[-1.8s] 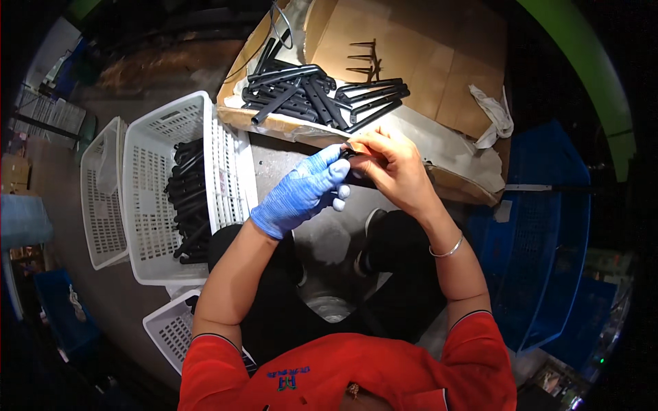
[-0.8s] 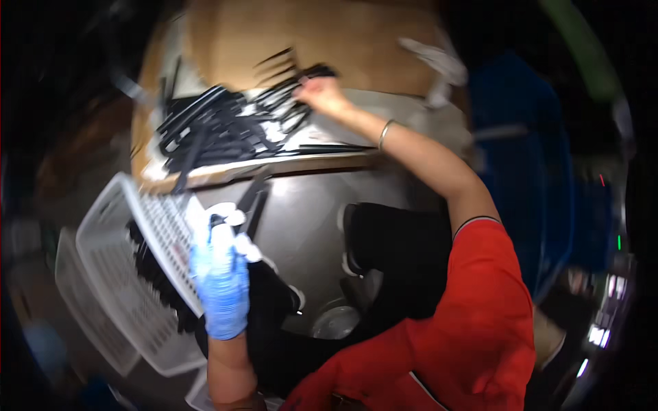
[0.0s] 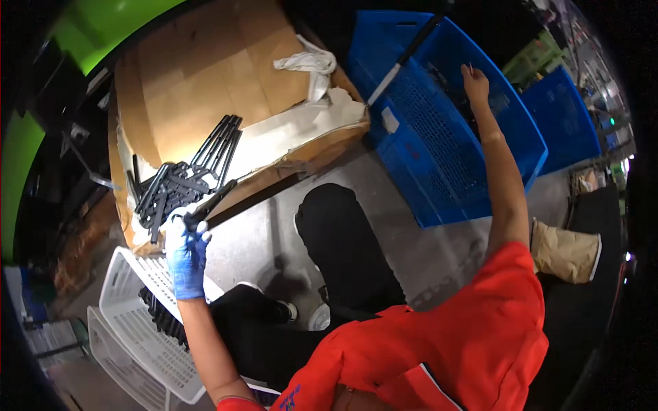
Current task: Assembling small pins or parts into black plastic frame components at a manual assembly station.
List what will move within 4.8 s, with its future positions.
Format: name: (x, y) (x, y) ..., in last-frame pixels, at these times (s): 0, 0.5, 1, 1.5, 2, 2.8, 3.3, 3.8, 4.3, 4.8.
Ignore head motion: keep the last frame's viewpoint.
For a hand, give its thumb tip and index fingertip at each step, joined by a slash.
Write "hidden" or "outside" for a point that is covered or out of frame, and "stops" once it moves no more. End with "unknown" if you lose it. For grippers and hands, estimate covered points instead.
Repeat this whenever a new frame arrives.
black angled plastic handle: (210, 203) (173, 224) (171, 230) (169, 231) (169, 231) (172, 230) (172, 237) (172, 221) (194, 227) (213, 240)
long metal rod with black handle: (401, 62) (401, 62) (401, 62) (401, 62) (401, 62) (401, 62) (401, 62) (401, 62) (367, 235) (377, 261)
left hand: (177, 220)/(184, 211) (180, 221)/(178, 205) (172, 227)/(170, 210) (174, 227)/(174, 215) (175, 226)/(175, 217) (183, 226)/(177, 217) (186, 238)/(179, 225) (156, 234)/(161, 229) (155, 239)/(173, 238) (177, 243)/(190, 244)
right hand: (464, 68)/(468, 74) (196, 180)/(198, 180) (177, 223)/(176, 213) (179, 225)/(178, 216) (181, 225)/(180, 216) (177, 224)/(170, 218) (184, 235)/(175, 223) (379, 140)/(382, 149) (388, 271)/(391, 268) (394, 276)/(396, 272)

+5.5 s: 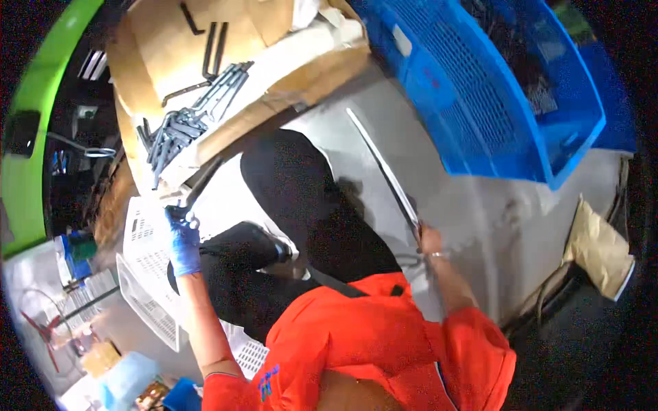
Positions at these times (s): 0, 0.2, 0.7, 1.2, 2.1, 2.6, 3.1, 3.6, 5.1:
black angled plastic handle: (198, 187) (201, 176) (187, 172) (187, 177) (193, 177) (198, 171) (184, 175) (158, 189) (153, 187)
long metal rod with black handle: (396, 187) (420, 183) (448, 80) (421, 4) outside (338, 14) (342, 39) stops
left hand: (174, 208)/(173, 197) (167, 198)/(176, 192) (160, 194)/(174, 190) (160, 194)/(176, 190) (168, 198)/(182, 196) (169, 199)/(184, 192) (158, 202)/(172, 193) (147, 196)/(156, 179) (149, 199)/(148, 192)
right hand: (419, 230)/(423, 227) (451, 218)/(454, 216) (464, 73)/(469, 77) (426, 11)/(430, 13) outside (341, 16)/(351, 15) (352, 4)/(356, 3) (165, 140)/(171, 142) (160, 159)/(154, 159)

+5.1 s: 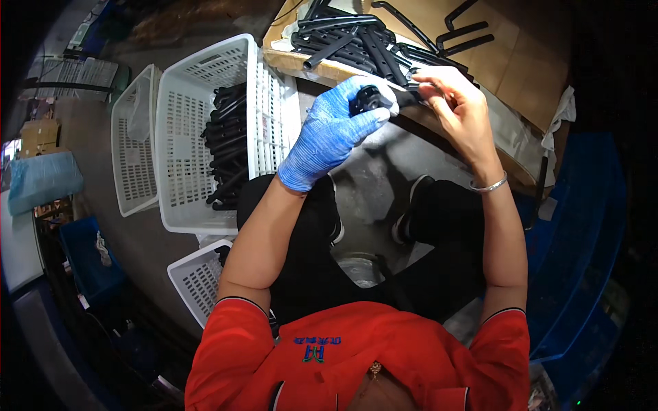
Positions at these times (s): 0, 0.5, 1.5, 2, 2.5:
black angled plastic handle: (389, 100) (381, 94) (154, 130) (224, 103) hidden
left hand: (385, 111)/(387, 99) (362, 95)/(360, 62) (127, 148)/(130, 150) (238, 103)/(229, 112) (202, 138)/(209, 135)
right hand: (427, 91)/(419, 79) (410, 127)/(418, 107) (449, 92)/(439, 91) (459, 86)/(457, 93) (463, 55)/(459, 48)

